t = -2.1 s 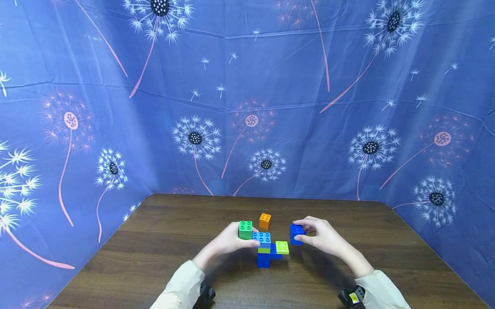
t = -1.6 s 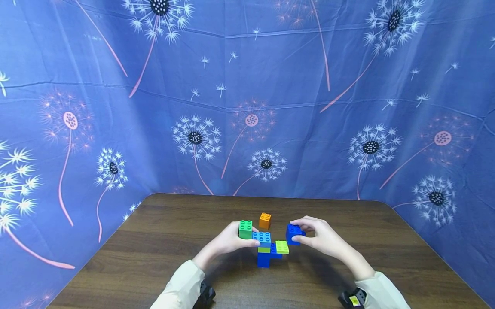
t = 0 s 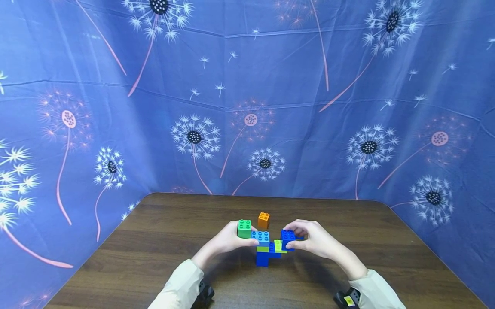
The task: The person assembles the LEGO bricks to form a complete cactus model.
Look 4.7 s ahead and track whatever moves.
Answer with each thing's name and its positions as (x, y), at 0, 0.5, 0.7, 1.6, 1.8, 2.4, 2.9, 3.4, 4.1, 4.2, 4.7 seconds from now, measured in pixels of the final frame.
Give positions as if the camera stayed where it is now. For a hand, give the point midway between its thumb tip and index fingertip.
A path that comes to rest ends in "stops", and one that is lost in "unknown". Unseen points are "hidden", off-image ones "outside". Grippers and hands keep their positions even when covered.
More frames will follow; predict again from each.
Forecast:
right hand: (291, 241) (291, 240) (291, 240) (292, 240) (294, 241) (300, 236) (301, 231) stops

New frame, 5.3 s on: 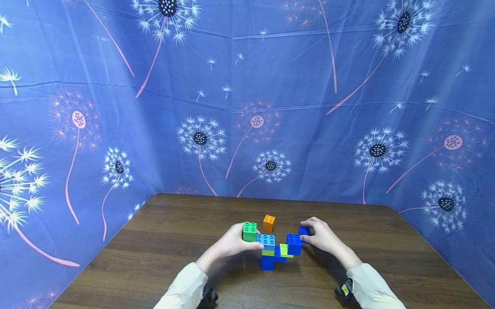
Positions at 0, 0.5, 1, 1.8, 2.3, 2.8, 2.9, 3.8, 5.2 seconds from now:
dark blue square brick: (305, 233) (304, 235) (303, 236) (303, 233) (303, 227) (302, 223) (301, 222) (292, 221) (275, 229)
right hand: (306, 232) (306, 237) (306, 239) (307, 233) (307, 226) (305, 222) (305, 221) (295, 219) (276, 227)

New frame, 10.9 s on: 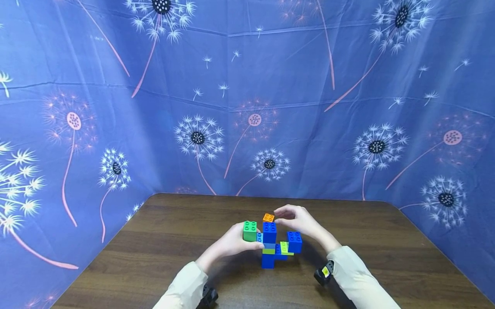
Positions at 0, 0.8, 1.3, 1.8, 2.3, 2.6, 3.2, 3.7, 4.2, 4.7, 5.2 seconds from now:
orange square brick: (268, 219) (268, 219) (269, 218) (270, 219) (272, 220) (274, 222) (276, 223) (281, 220) (283, 216) (281, 213) (279, 211)
right hand: (280, 219) (277, 218) (277, 220) (278, 223) (279, 224) (279, 226) (282, 227) (286, 219) (287, 216) (286, 212) (284, 208)

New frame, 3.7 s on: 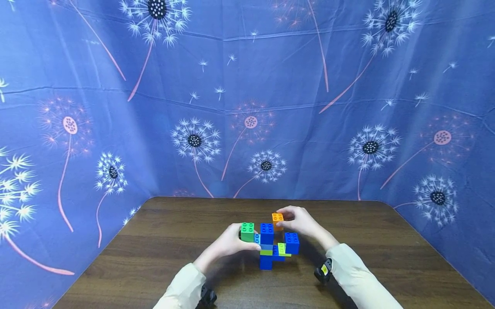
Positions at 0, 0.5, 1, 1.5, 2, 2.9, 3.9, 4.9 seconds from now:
orange square brick: (278, 221) (279, 217) (277, 213) (276, 211) (271, 212) (268, 218) stops
right hand: (282, 220) (284, 216) (282, 212) (280, 208) (275, 210) (272, 218) stops

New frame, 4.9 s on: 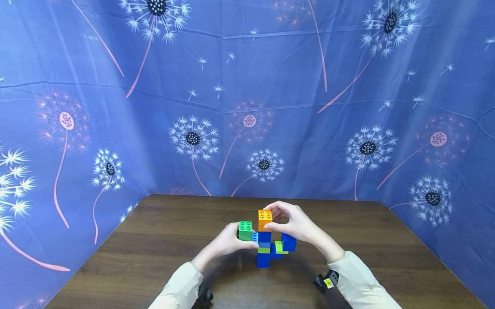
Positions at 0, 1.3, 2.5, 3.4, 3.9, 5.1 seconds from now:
LEGO cactus assembly: (264, 248) (264, 248) (264, 237) (261, 241) (262, 247) (264, 251)
dark blue square brick: (289, 242) (289, 242) (287, 230) (284, 234) (285, 240) (286, 246)
dark blue square brick: (265, 237) (265, 237) (264, 222) (262, 224) (263, 230) (264, 237)
orange square brick: (265, 221) (265, 220) (264, 206) (261, 210) (262, 217) (263, 227)
left hand: (262, 242) (260, 242) (258, 227) (253, 229) (253, 236) (253, 242)
right hand: (269, 220) (287, 234) (287, 235) (284, 240) (285, 245) (287, 250)

